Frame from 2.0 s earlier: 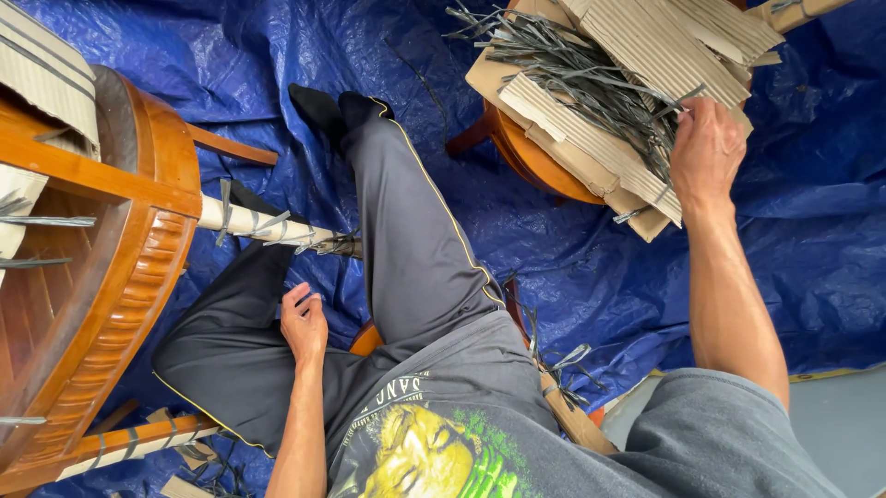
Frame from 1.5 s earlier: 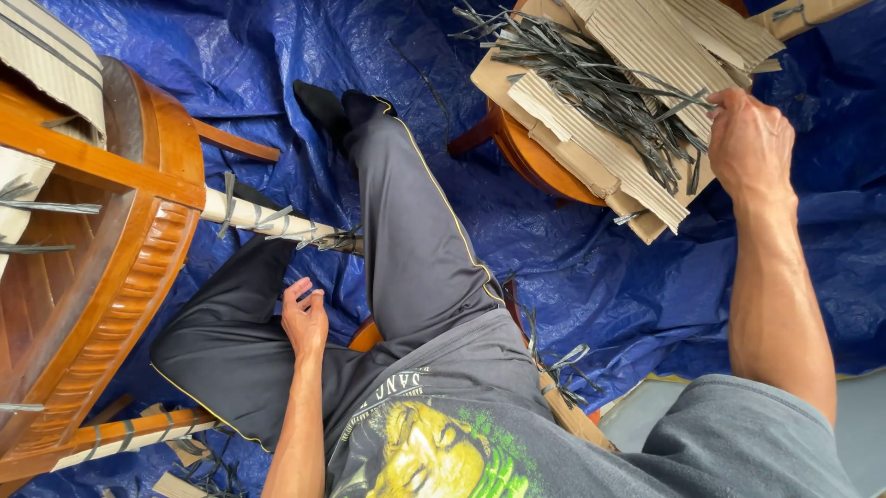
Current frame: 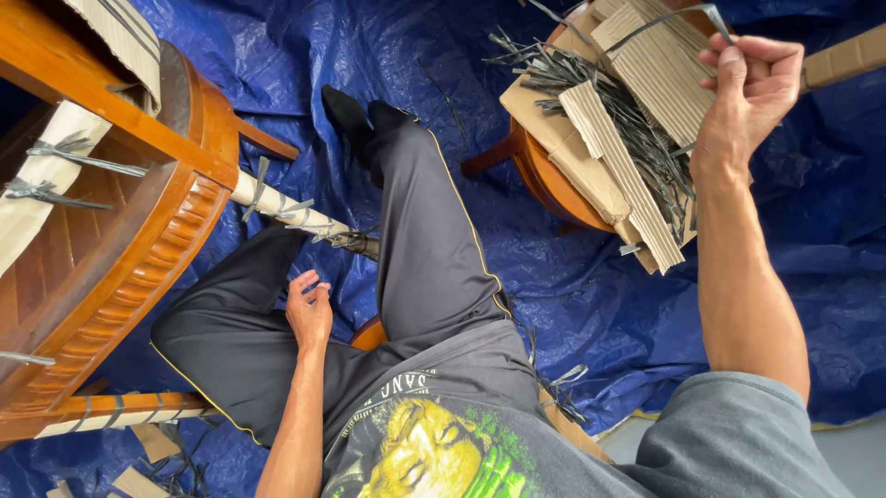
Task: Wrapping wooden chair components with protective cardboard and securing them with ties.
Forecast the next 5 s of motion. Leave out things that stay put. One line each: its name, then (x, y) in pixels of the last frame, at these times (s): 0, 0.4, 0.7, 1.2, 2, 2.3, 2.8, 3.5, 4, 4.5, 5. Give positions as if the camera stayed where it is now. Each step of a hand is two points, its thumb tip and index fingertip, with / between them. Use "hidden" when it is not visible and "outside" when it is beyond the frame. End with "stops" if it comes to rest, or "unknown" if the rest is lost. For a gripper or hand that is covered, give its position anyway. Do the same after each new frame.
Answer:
grey plastic tie strip: (678, 14) (757, 40) (612, 63) (378, 101) (191, 323) (134, 333) (11, 359) (3, 362) outside (1, 426) (9, 422)
left hand: (320, 288)/(312, 273) (324, 286)/(316, 273) (325, 285)/(317, 271) (317, 259)/(346, 241) (225, 349)/(250, 343) (127, 410)/(128, 402) outside outside outside outside outside
right hand: (740, 43)/(753, 43) outside outside (428, 168)/(436, 168) (214, 338)/(221, 342) (138, 340)/(152, 343) (8, 345)/(14, 334) (78, 288)/(77, 274) (7, 362)/(8, 354) (8, 395)/(1, 400) (27, 395)/(8, 404)

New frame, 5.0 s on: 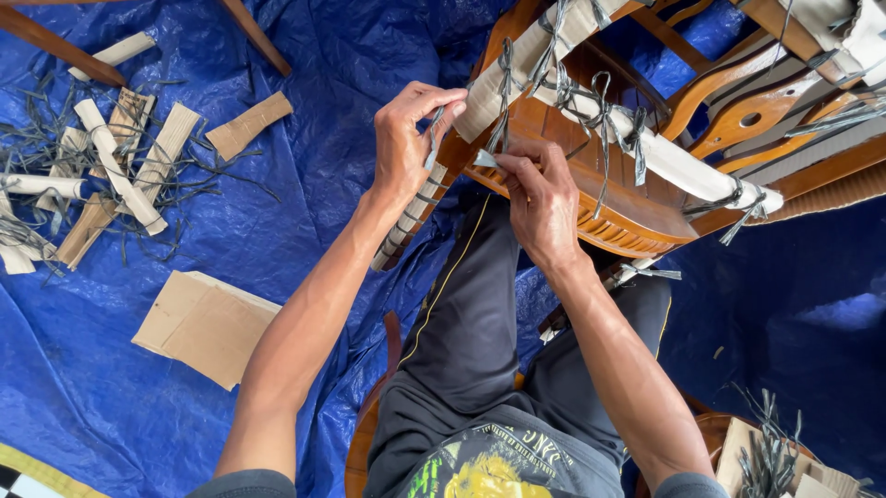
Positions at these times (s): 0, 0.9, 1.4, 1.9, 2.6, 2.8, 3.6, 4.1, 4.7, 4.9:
grey plastic tie strip: (464, 144) (451, 105) (475, 119) (484, 134) (495, 114) (492, 114) (475, 101) (480, 95) (483, 102) (485, 100)
left hand: (460, 105)/(463, 89) (468, 141)/(473, 124) (473, 111)/(478, 106) (487, 102)/(482, 118) (454, 68)/(450, 82) (453, 70)/(452, 85) (462, 117)/(458, 115) (470, 71)/(470, 73) (482, 104)/(476, 94) (481, 104)/(474, 93)
right hand: (504, 170)/(499, 157) (478, 128)/(469, 103) (496, 133)/(491, 113) (491, 130)/(495, 126) (521, 147)/(518, 153) (506, 141)/(510, 129) (483, 102)/(494, 100) (483, 100)/(490, 103) (493, 112)/(502, 101) (494, 104)/(504, 99)

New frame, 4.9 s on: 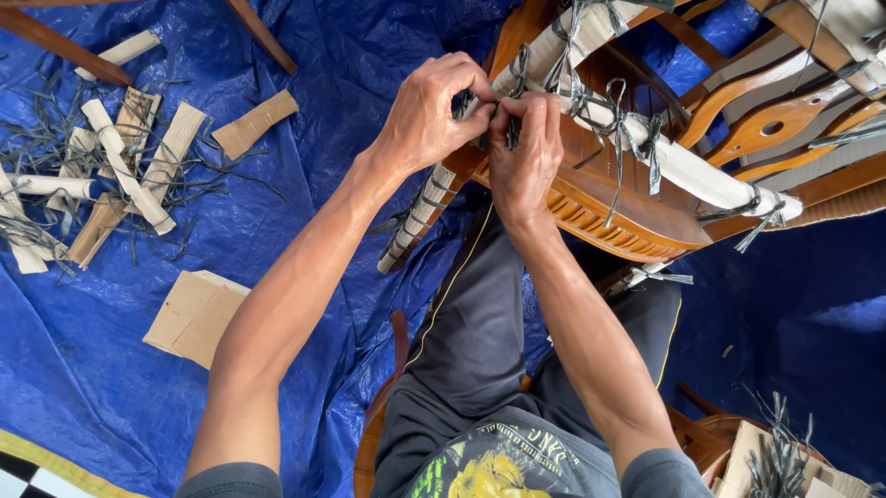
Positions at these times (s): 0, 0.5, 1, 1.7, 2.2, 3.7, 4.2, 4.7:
wooden armchair partly wrapped in cardboard: (678, 133) (678, 133) (678, 133) (678, 133) (678, 133) (604, 146) (602, 154) (588, 170)
grey plastic tie strip: (491, 107) (488, 108) (491, 103) (487, 99) (484, 108) (546, 166) stops
left hand: (487, 110)/(481, 99) (484, 114)/(480, 105) (481, 112)/(477, 103) (481, 97)/(478, 87) (468, 76)/(464, 73) (444, 127)/(411, 120) (440, 135)/(412, 127) (424, 164)/(396, 155)
right hand: (500, 111)/(510, 106) (500, 112)/(508, 104) (497, 111)/(508, 113) (495, 113)/(506, 115) (494, 136)/(499, 131) unknown

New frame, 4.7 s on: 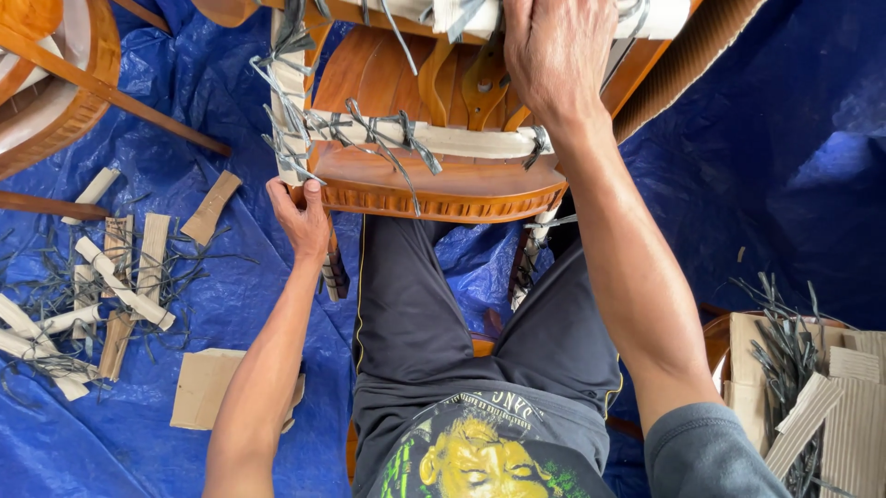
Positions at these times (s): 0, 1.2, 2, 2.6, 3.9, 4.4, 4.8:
wooden armchair partly wrapped in cardboard: (464, 118) (500, 178) (496, 155) (498, 152) (487, 145) (510, 144) (510, 143)
left hand: (315, 180)/(300, 183) (317, 282)/(305, 269) (326, 289)/(313, 278) (326, 292)/(314, 278) (260, 154)/(265, 155) (263, 153)/(280, 169) (259, 155)/(282, 170)

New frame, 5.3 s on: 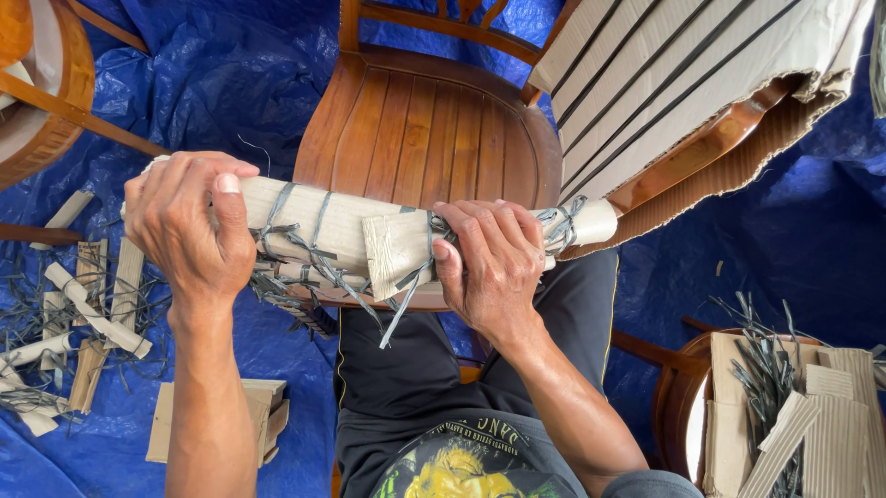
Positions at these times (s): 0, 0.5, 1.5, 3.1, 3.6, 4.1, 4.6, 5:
wooden armchair partly wrapped in cardboard: (473, 159) (469, 159) (437, 162) (495, 123) (478, 91) (471, 115) (465, 77) (457, 71)
left hand: (222, 174)/(249, 184) (223, 174)/(248, 185) (230, 86)/(250, 98) (362, 244)/(385, 235) (344, 199)/(371, 224) (361, 255)/(353, 288) (334, 256)/(330, 274) (292, 213)/(288, 229)
right hand: (437, 234)/(442, 206) (436, 233)/(442, 207) (448, 138)/(447, 128) outside (511, 11)/outside (499, 28)/(502, 15) outside outside

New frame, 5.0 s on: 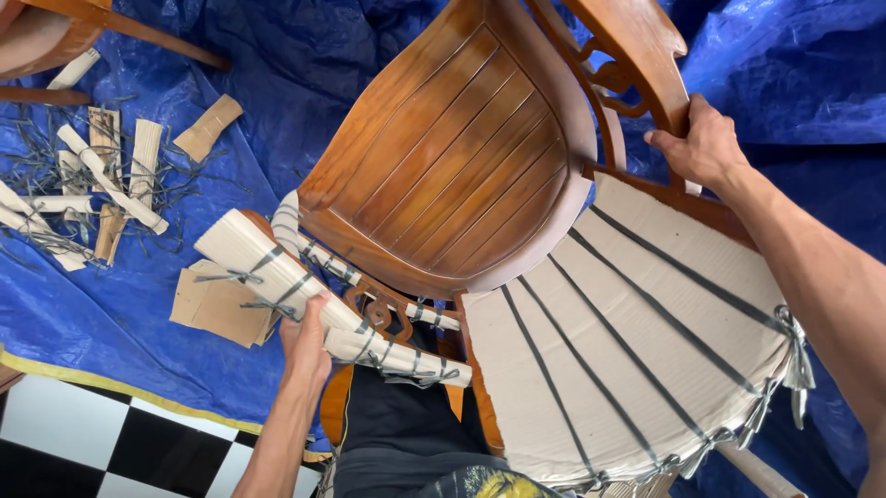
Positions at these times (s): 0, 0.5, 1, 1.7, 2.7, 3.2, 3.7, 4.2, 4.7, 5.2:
wooden armchair partly wrapped in cardboard: (498, 228) (476, 201) (479, 194) (500, 122) (537, 102) (513, 99) (514, 103) (458, 114) (443, 92) (434, 84)
left hand: (322, 296)/(316, 287) (256, 171)/(251, 162) (226, 52)/(209, 36) outside outside unknown
right hand: (647, 137)/(683, 118) (648, 178)/(679, 168) (638, 245)/(650, 241) (569, 266)/(578, 266) (531, 253)/(529, 256) (538, 240)/(540, 245) (566, 257)/(568, 257) (729, 125)/(744, 116) (644, 64)/(668, 51) outside/(668, 5)

